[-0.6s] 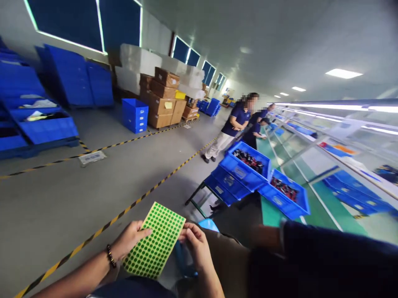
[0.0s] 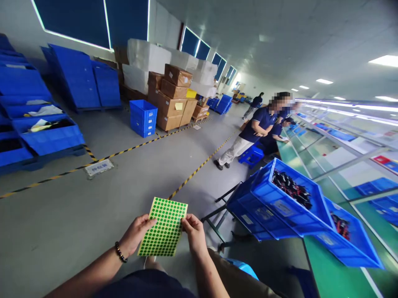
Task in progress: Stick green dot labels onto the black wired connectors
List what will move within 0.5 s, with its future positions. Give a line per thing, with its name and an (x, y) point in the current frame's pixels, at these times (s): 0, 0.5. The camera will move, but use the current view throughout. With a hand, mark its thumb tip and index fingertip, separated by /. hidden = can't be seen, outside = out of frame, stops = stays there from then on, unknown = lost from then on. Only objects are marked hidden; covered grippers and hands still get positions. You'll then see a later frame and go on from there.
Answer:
sheet of green dot stickers: (163, 227) (196, 171)
left hand: (158, 219)/(162, 221) (192, 166)/(190, 163)
right hand: (183, 217)/(181, 221) (201, 172)/(201, 175)

